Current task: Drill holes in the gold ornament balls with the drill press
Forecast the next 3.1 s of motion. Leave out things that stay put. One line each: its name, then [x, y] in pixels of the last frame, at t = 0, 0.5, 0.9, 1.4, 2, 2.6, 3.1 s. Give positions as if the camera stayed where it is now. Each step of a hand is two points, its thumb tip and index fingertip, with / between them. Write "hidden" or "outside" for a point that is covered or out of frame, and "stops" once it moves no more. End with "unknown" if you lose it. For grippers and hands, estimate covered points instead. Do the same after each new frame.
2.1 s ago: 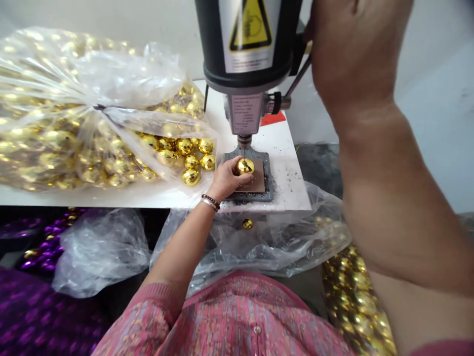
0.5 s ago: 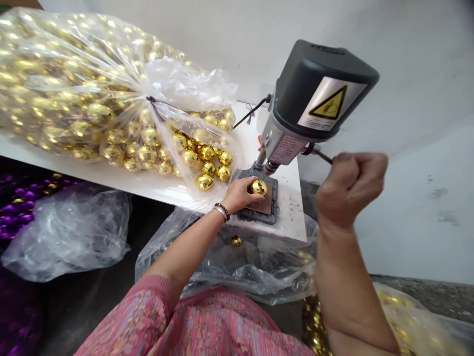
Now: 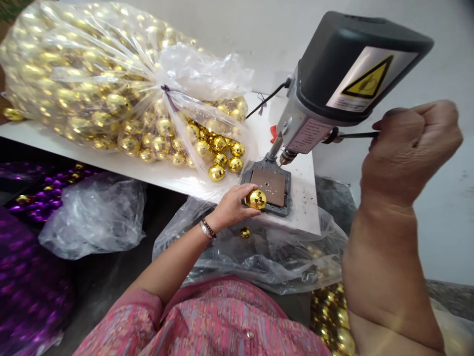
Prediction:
drill press lever with red knob: [368, 134] [367, 136] [366, 136] [370, 119] [361, 113] [364, 112] [359, 154]
gold ornament ball: [257, 200] [239, 246] hidden hidden hidden hidden hidden
gold ornament ball: [236, 165] [236, 165] [240, 163] [254, 180] [260, 176] [268, 178] [269, 178]
left hand: [258, 212]/[260, 190] [232, 169]/[233, 161] [241, 172]/[242, 158] [256, 188]/[253, 172] [265, 184]/[260, 170] [272, 188]/[270, 171] [273, 188]/[272, 172]
right hand: [404, 113]/[393, 131] [406, 116]/[390, 134] [399, 117]/[387, 134] [414, 76]/[405, 97] [422, 49]/[423, 73] [425, 49]/[423, 72] [358, 154]/[357, 160]

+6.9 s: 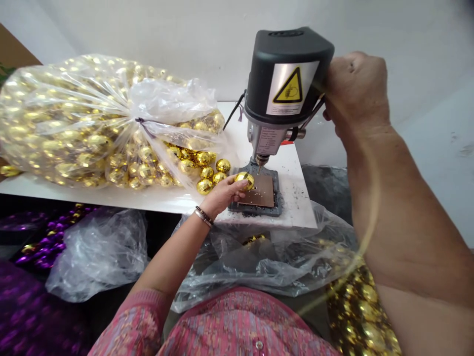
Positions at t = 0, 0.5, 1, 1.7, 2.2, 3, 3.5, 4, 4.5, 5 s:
drill press lever with red knob: [318, 107] [318, 109] [317, 111] [319, 149] [311, 154] [322, 122] [321, 120] [321, 119] [321, 118] [317, 120]
gold ornament ball: [245, 181] [251, 180] [257, 183] [258, 182] [258, 183] [258, 184] [250, 213] hidden hidden hidden
gold ornament ball: [220, 179] [220, 179] [220, 179] [220, 179] [220, 179] [220, 179] [220, 179] [222, 180] [236, 185] [248, 181]
left hand: [250, 180]/[247, 180] [258, 186]/[253, 175] [260, 192]/[256, 172] [261, 193]/[257, 173] [261, 193]/[258, 174] [262, 194]/[258, 174] [249, 227]/[253, 200] [219, 185]/[222, 173] [238, 185]/[238, 180] [256, 189]/[249, 174]

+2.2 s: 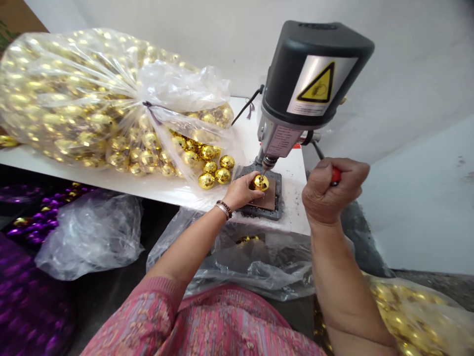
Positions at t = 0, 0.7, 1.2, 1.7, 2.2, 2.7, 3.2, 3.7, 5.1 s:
drill press lever with red knob: [324, 160] [340, 127] [340, 126] [340, 124] [340, 123] [336, 125] [336, 125] [338, 144] [337, 143]
gold ornament ball: [261, 184] [260, 185] [249, 213] hidden hidden hidden hidden hidden hidden
gold ornament ball: [223, 176] [223, 176] [223, 176] [225, 176] [238, 183] [251, 180] [259, 182] stops
left hand: [262, 194]/[262, 175] [263, 195]/[262, 174] [246, 227]/[254, 200] [221, 181]/[224, 169] [241, 183]/[241, 178] [258, 189]/[253, 174] [260, 194]/[261, 172] stops
right hand: [322, 163]/[321, 166] [361, 106]/[359, 122] unknown

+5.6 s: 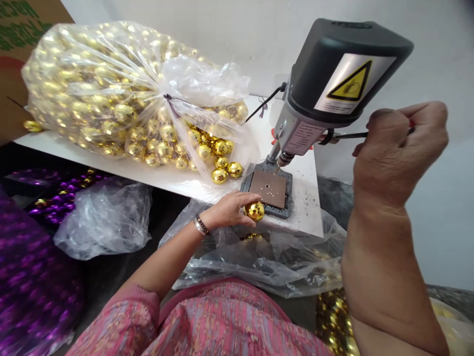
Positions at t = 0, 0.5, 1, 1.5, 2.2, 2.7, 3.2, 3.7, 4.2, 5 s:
drill press lever with red knob: [363, 135] [360, 137] [360, 137] [365, 120] [361, 119] [363, 137] [350, 154] [341, 159] [337, 161] [360, 133]
gold ornament ball: [235, 170] [238, 168] [245, 169] [258, 181] [270, 179] [271, 180] [272, 180] [272, 181] [271, 182] [238, 257]
left hand: [254, 224]/[263, 200] [237, 165]/[232, 164] [245, 175]/[245, 157] [260, 176]/[259, 170] [273, 186]/[270, 175] [272, 188]/[271, 174] [272, 189]/[272, 173] [273, 190]/[272, 174] [274, 189]/[272, 177] [228, 182]/[227, 171]
right hand: [381, 115]/[383, 127] [380, 116]/[382, 130] [378, 115]/[376, 132] [388, 82]/[390, 101] [388, 73]/[394, 95] [369, 119]/[383, 132] [350, 156]/[353, 160] [338, 164]/[337, 165] [333, 167]/[336, 168] [379, 114]/[380, 124]

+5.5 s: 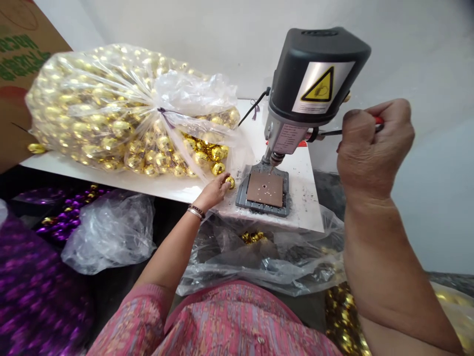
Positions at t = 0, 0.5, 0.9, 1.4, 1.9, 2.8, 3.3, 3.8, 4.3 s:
drill press lever with red knob: [341, 132] [341, 132] [343, 128] [346, 118] [338, 144] [327, 153] [343, 133] [341, 134] [339, 135]
gold ornament ball: [229, 183] [234, 177] [258, 180] [265, 180] [266, 181] [267, 181] [266, 182] [237, 259] hidden
left hand: [230, 184]/[231, 175] [239, 180]/[237, 172] [262, 186]/[258, 173] [266, 189]/[266, 174] [268, 190]/[267, 172] [270, 191]/[268, 176] [268, 192]/[266, 175] [222, 173]/[225, 166] [232, 178]/[226, 164]
right hand: [351, 112]/[356, 122] [346, 111]/[356, 123] [345, 105]/[364, 119] [351, 88]/[373, 101] [333, 140]/[342, 146] [322, 161]/[325, 164] [347, 117]/[350, 129] unknown

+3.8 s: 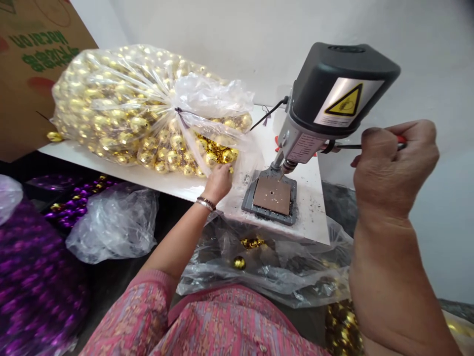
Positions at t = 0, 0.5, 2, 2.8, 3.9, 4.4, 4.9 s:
drill press lever with red knob: [360, 147] [358, 148] [365, 133] [366, 143] [339, 167] [349, 158] [359, 148]
gold ornament ball: [228, 170] [236, 173] [267, 183] [274, 186] [276, 187] [266, 210] hidden
left hand: [231, 175]/[234, 169] [240, 181]/[235, 166] [272, 184]/[270, 183] [277, 194]/[277, 181] [277, 196]/[277, 186] [267, 224]/[270, 201] [229, 183]/[224, 175]

